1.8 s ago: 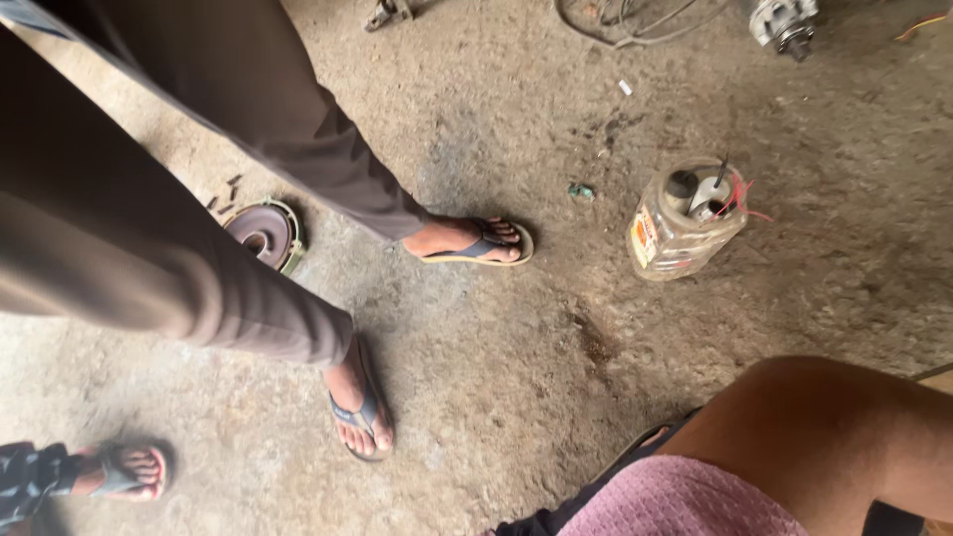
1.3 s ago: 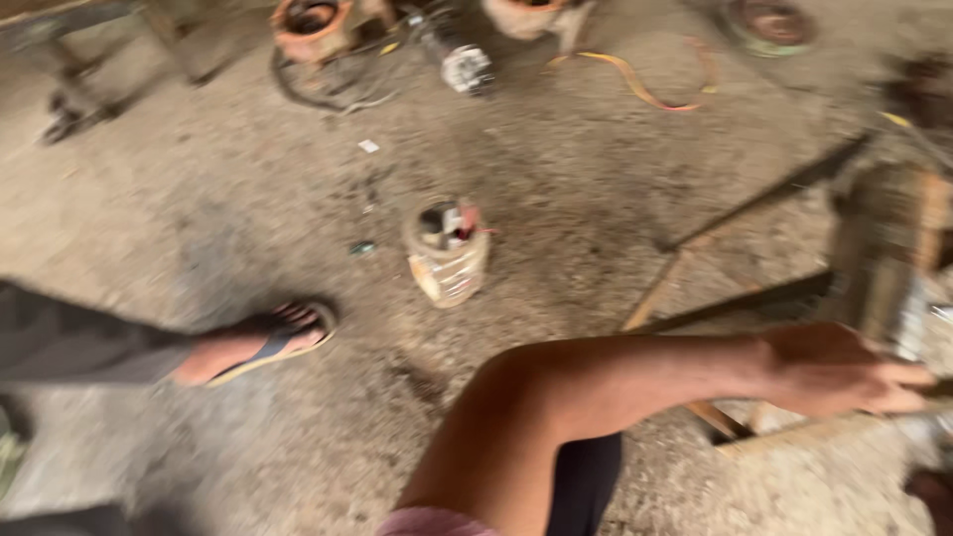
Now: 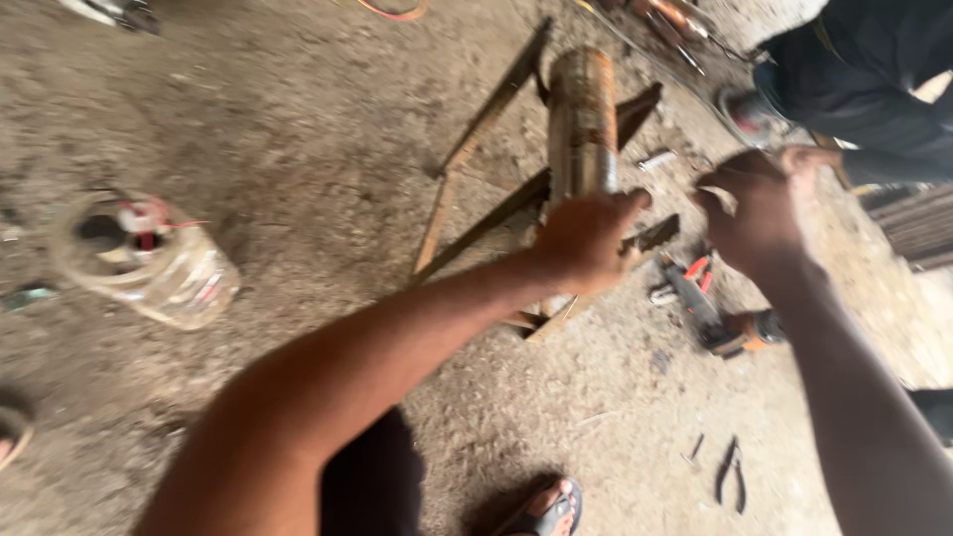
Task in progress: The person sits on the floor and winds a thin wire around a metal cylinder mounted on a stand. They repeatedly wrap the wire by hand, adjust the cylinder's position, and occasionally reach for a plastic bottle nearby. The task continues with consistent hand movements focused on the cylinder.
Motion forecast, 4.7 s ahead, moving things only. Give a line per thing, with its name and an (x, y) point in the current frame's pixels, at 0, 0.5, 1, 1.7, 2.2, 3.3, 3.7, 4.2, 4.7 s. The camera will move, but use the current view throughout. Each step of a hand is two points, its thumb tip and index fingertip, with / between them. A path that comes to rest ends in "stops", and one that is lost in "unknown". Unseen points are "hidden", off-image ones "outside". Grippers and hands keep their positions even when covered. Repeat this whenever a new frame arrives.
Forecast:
rusty metal cylinder: (584, 156) (586, 156) (583, 161) (580, 176) (581, 168) (583, 159) (583, 160) (578, 162) (584, 157)
left hand: (625, 255)/(639, 206) (628, 261)/(624, 252) (625, 248)/(612, 241) (636, 234)/(629, 238) (633, 231)/(623, 239) (630, 236)/(621, 230) (626, 235)/(619, 231) (617, 236)/(611, 228) (616, 235)/(609, 231)
right hand: (699, 194)/(698, 185) (635, 263)/(630, 240) (646, 308)/(636, 300) (542, 350)/(553, 314) (537, 332)/(548, 315) (572, 285)/(567, 277) (568, 288)/(571, 278) (575, 312)/(565, 293) (560, 321)/(544, 307)

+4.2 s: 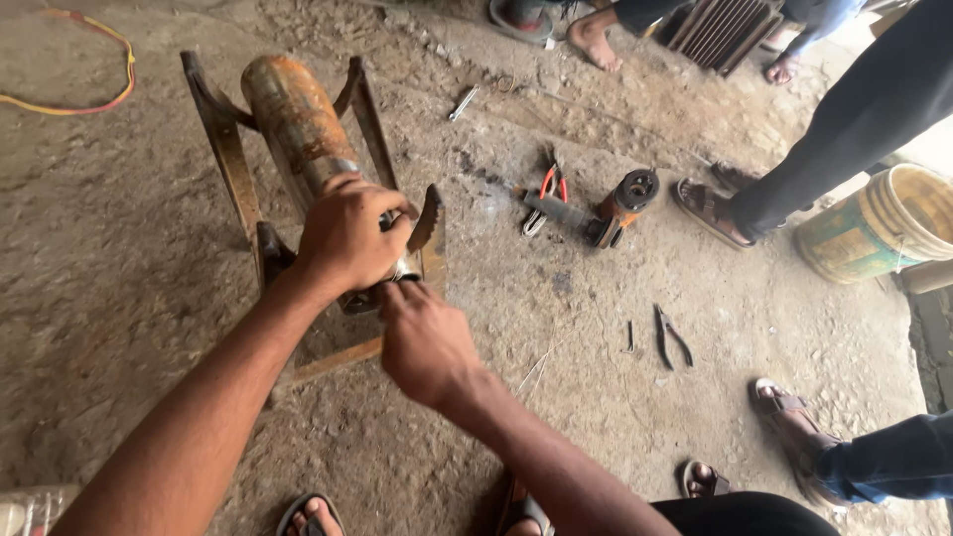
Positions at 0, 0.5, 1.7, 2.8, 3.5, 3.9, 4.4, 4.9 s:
thin winding wire: hidden (381, 299) (393, 307) (397, 280) (388, 287) (381, 288) (373, 289) (371, 287)
left hand: (408, 218)/(402, 212) (407, 218)/(401, 216) (419, 206)/(409, 186) (444, 234)/(410, 190) (405, 218)/(408, 187) (407, 215)/(405, 198) stops
right hand: (405, 318)/(390, 303) (392, 338)/(370, 334) (422, 360)/(420, 356) (479, 143)/(463, 155) (424, 336)/(403, 309) (393, 309)/(383, 297) (394, 300)/(385, 291) (390, 299)/(382, 290)

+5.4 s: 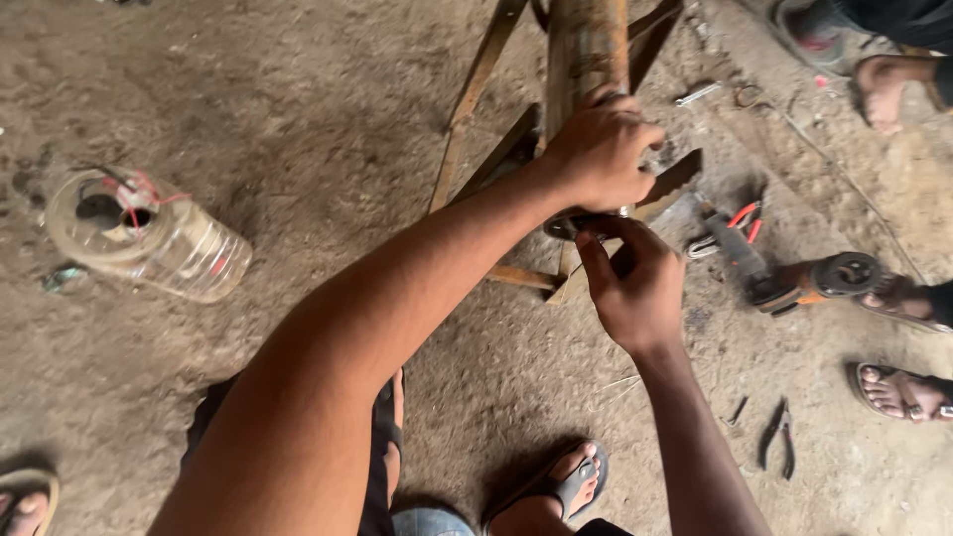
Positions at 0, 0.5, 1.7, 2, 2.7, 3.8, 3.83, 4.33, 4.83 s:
left hand: (638, 173)/(650, 142) (642, 176)/(646, 154) (655, 227)/(642, 171) (643, 206)/(627, 184) (649, 201)/(635, 185) (669, 189)/(649, 169) (667, 189)/(647, 172) (657, 178)/(650, 168) (655, 172)/(645, 169)
right hand: (583, 241)/(592, 221) (590, 239)/(589, 233) (543, 267)/(578, 229) (547, 279)/(580, 235) (551, 274)/(592, 218) (591, 245)/(599, 237) stops

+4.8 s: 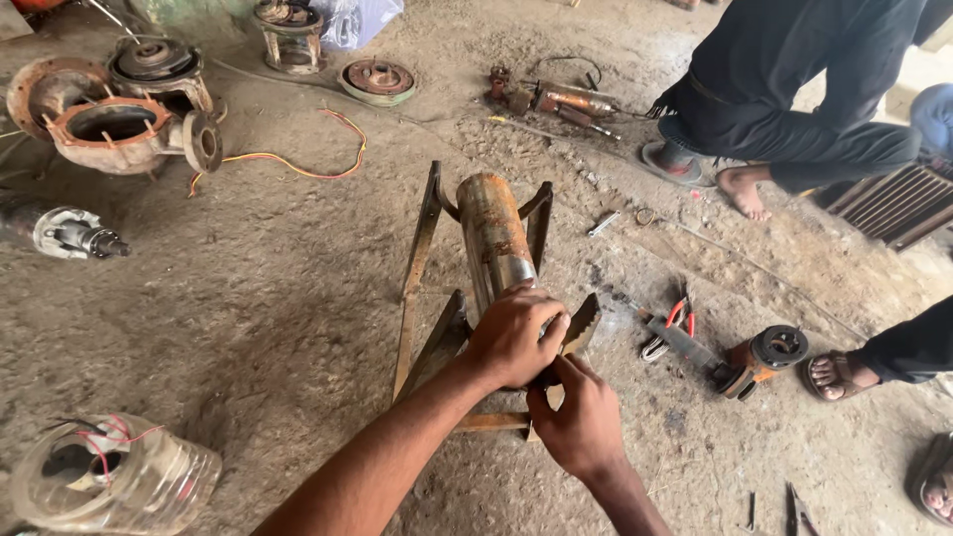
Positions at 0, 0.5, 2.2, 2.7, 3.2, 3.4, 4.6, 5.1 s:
rusty metal cylinder: (505, 268) (505, 276) hidden hidden (515, 306) (502, 281) hidden hidden
right hand: (536, 387)/(540, 377) (528, 420)/(529, 389) unknown

